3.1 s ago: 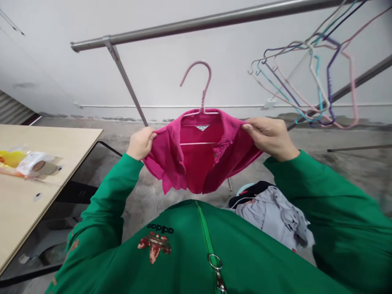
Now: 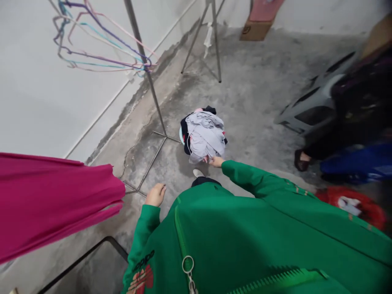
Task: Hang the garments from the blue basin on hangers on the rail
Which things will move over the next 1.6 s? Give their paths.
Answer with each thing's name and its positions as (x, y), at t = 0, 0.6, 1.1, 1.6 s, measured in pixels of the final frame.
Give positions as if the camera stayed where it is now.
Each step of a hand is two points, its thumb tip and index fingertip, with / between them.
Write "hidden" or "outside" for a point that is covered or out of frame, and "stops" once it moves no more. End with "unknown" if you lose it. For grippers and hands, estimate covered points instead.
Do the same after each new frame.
light gray garment: (206, 135) (206, 123) (251, 117) (242, 113)
pink garment with black dashes: hidden (200, 108) (205, 129) (209, 129)
left hand: (164, 189)/(167, 186) (182, 168)/(184, 169) (196, 123)/(193, 122) (211, 123)/(204, 113)

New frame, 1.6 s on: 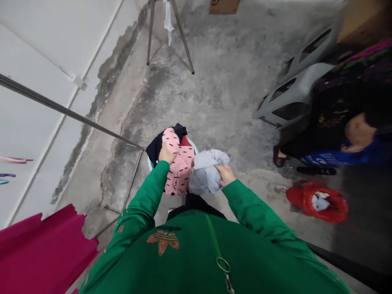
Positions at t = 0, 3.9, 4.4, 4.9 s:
light gray garment: (207, 170) (196, 144) (195, 149) hidden
pink garment with black dashes: (178, 163) (167, 152) stops
navy jacket: (159, 144) hidden (146, 244) (139, 219)
red jacket: (186, 141) (183, 160) (188, 165) (191, 159)
right hand: (209, 164)/(210, 160) (183, 145)/(186, 142) (192, 153)/(200, 146) unknown

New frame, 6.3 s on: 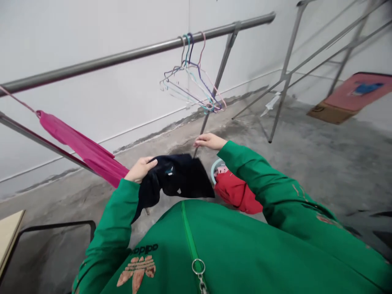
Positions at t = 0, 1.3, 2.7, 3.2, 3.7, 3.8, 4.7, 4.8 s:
navy jacket: (175, 178) (163, 167) (189, 159) (197, 151) (188, 146) (184, 144) (160, 156) (162, 155)
white hanger: (183, 82) (200, 125) (187, 135) (199, 124) (190, 120) (185, 121) (186, 124) (161, 130)
left hand: (160, 161)/(162, 161) (160, 134)/(157, 137) (172, 157)/(166, 135) (160, 140)/(163, 134) (163, 145)/(161, 134) (170, 143)/(162, 128) (165, 123)/(162, 119) (142, 131)/(140, 127)
right hand: (193, 139)/(196, 142) (211, 131)/(209, 134) (188, 131)/(193, 137) (202, 119)/(206, 125) (190, 116)/(194, 123) (183, 119)/(188, 124) (180, 154)/(175, 144) (189, 139)/(182, 134)

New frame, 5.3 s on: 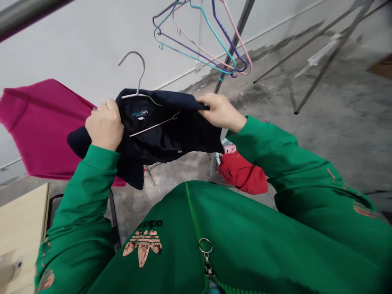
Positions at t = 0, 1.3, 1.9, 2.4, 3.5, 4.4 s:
navy jacket: (156, 131) (182, 139) (177, 139) (175, 145) (125, 140) (116, 122)
white hanger: (142, 102) (159, 108) (149, 108) (135, 118) outside hidden
left hand: (115, 113)/(116, 108) (130, 149)/(129, 142) (130, 141)/(128, 138) (122, 132)/(119, 126) (136, 192)/(140, 191) (178, 185)/(179, 186)
right hand: (199, 116)/(191, 109) (211, 108)/(205, 109) (202, 110)/(195, 110) (194, 137)/(194, 136) (81, 107)/(84, 113) (212, 178)/(216, 180)

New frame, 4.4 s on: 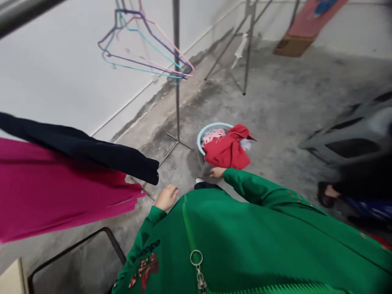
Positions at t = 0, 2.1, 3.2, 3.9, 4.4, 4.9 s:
red jacket: (228, 149) (313, 67) hidden (190, 140) (194, 169) (165, 171)
left hand: (177, 191)/(178, 191) (239, 115)/(230, 107) unknown

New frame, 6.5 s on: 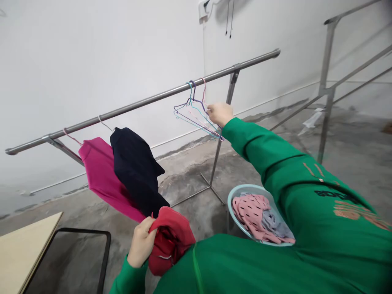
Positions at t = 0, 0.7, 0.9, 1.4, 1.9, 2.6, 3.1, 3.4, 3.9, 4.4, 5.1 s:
red jacket: (170, 237) (180, 227) (187, 220) (194, 192) (199, 179) (195, 189) (192, 185) (186, 181) (177, 185) (178, 189) (179, 188)
purple hanger: (197, 113) (212, 99) (262, 104) (300, 194) (194, 200) (196, 165) (189, 169) (190, 147) (193, 158) (167, 171) (155, 164)
left hand: (157, 224)/(161, 229) (166, 213)/(170, 217) (171, 203)/(174, 206) (184, 165)/(184, 167) (192, 153)/(189, 158) (147, 188)/(155, 172) (183, 183)/(172, 164) (179, 154)/(175, 149) (175, 166)/(171, 161) (152, 179)/(147, 169) (148, 171)/(146, 163)
right hand: (208, 111)/(209, 111) (229, 100)/(230, 104) (287, 106)/(300, 116) (315, 196)/(309, 193) (209, 189)/(209, 191) (193, 158)/(201, 160) (183, 168)/(188, 165) (201, 153)/(202, 146) (199, 181)/(195, 176) (206, 154)/(204, 156) (214, 179)/(210, 175)

